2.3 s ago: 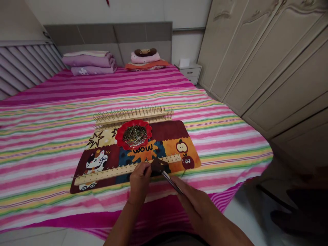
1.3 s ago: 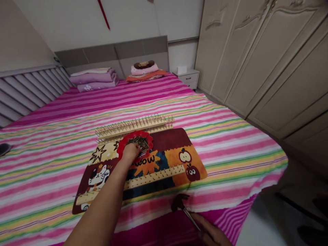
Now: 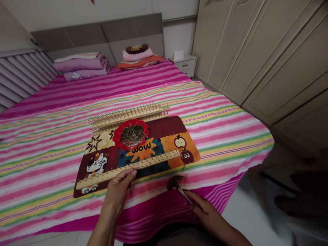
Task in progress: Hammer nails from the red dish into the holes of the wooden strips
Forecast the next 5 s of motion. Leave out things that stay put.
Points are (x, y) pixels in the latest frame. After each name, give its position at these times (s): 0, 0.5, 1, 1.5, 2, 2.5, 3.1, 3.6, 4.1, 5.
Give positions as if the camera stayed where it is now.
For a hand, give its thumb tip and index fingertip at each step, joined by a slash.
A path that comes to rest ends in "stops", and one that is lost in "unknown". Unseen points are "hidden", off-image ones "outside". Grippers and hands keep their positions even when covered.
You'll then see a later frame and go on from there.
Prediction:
claw hammer: (182, 192) (182, 192) (181, 194) (154, 167) (174, 195) (182, 192) stops
small metal nail: (135, 170) (142, 163) (144, 163) (146, 163) hidden hidden hidden hidden hidden hidden
small metal nail: hidden hidden hidden hidden hidden hidden (128, 138) (129, 177) (131, 195) (138, 165)
left hand: (137, 172)/(136, 169) (143, 164)/(142, 164) (145, 165)/(145, 165) (145, 166)/(146, 168) (142, 168)/(143, 167) (133, 145)/(134, 145) (128, 139)/(128, 138) (131, 181)/(131, 180) (133, 210)/(137, 211) (139, 167)/(139, 167)
right hand: (190, 203)/(181, 190) (190, 204)/(181, 189) (190, 207)/(181, 192) (165, 182)/(153, 165) (186, 207)/(174, 193) (191, 203)/(181, 190) (190, 201)/(180, 190) (190, 203)/(180, 192) stops

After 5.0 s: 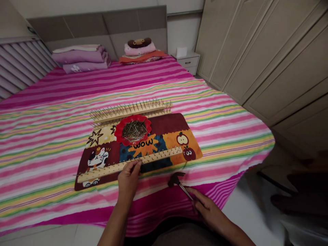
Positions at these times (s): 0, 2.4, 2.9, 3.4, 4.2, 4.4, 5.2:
small metal nail: hidden hidden hidden (124, 137) (123, 165) (128, 171) (137, 161)
left hand: (141, 162)/(141, 162) (132, 139)/(135, 141) (132, 140)/(133, 141) (123, 140)/(125, 138) (123, 169)/(122, 164) (126, 173)/(126, 167) (138, 162)/(138, 162)

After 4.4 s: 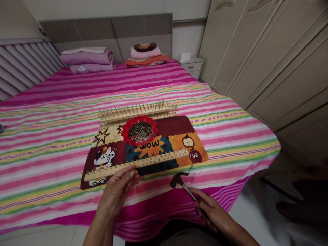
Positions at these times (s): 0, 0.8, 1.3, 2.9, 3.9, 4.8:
claw hammer: (186, 189) (186, 188) (178, 188) (184, 190) stops
small metal nail: (136, 171) (144, 162) (146, 163) hidden hidden hidden
small metal nail: hidden hidden hidden hidden (131, 150) (137, 161)
left hand: (135, 173)/(134, 167) (145, 163)/(144, 162) (146, 164)/(146, 165) (137, 141)/(137, 142) (129, 154)/(130, 148) (137, 162)/(136, 160)
right hand: (195, 198)/(188, 188) (195, 198)/(188, 188) (190, 203)/(179, 186) (196, 200)/(183, 191) (192, 200)/(185, 189) (193, 201)/(186, 190)

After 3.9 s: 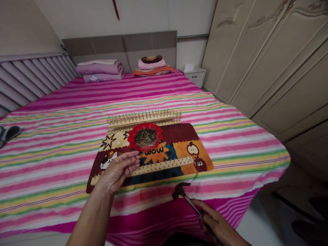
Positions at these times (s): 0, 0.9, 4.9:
small metal nail: (137, 155) (143, 166) hidden
left hand: (135, 160)/(137, 153) (142, 168)/(141, 165) (131, 177)/(127, 176)

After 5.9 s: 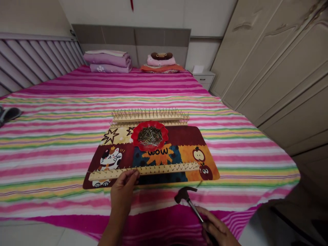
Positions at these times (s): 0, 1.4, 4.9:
claw hammer: (192, 205) (177, 193) hidden
small metal nail: (138, 171) (145, 172) hidden
left hand: (138, 172)/(136, 171) (145, 174)/(147, 173) (142, 136)/(140, 139)
right hand: (202, 217)/(194, 205) (187, 212)/(177, 193) unknown

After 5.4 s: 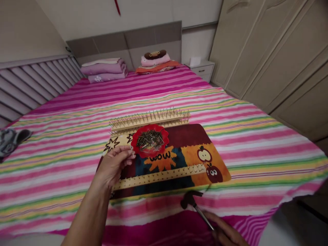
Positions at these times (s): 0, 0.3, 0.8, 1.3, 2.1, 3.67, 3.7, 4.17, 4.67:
claw hammer: hidden hidden (193, 222) (167, 200) (193, 219) (197, 210) (197, 210) (198, 211) (194, 214)
small metal nail: (133, 151) (134, 181) (141, 179) (143, 181) hidden hidden hidden hidden hidden
small metal nail: hidden hidden hidden hidden hidden (122, 155) (121, 161) (131, 183) (135, 182)
left hand: (132, 151)/(130, 149) (133, 182)/(131, 181) (140, 182)/(141, 180) (142, 185)/(143, 183) (135, 185)/(136, 180) (124, 155)/(121, 152) (122, 160)/(119, 158) (131, 185)/(130, 183) (135, 184)/(136, 183)

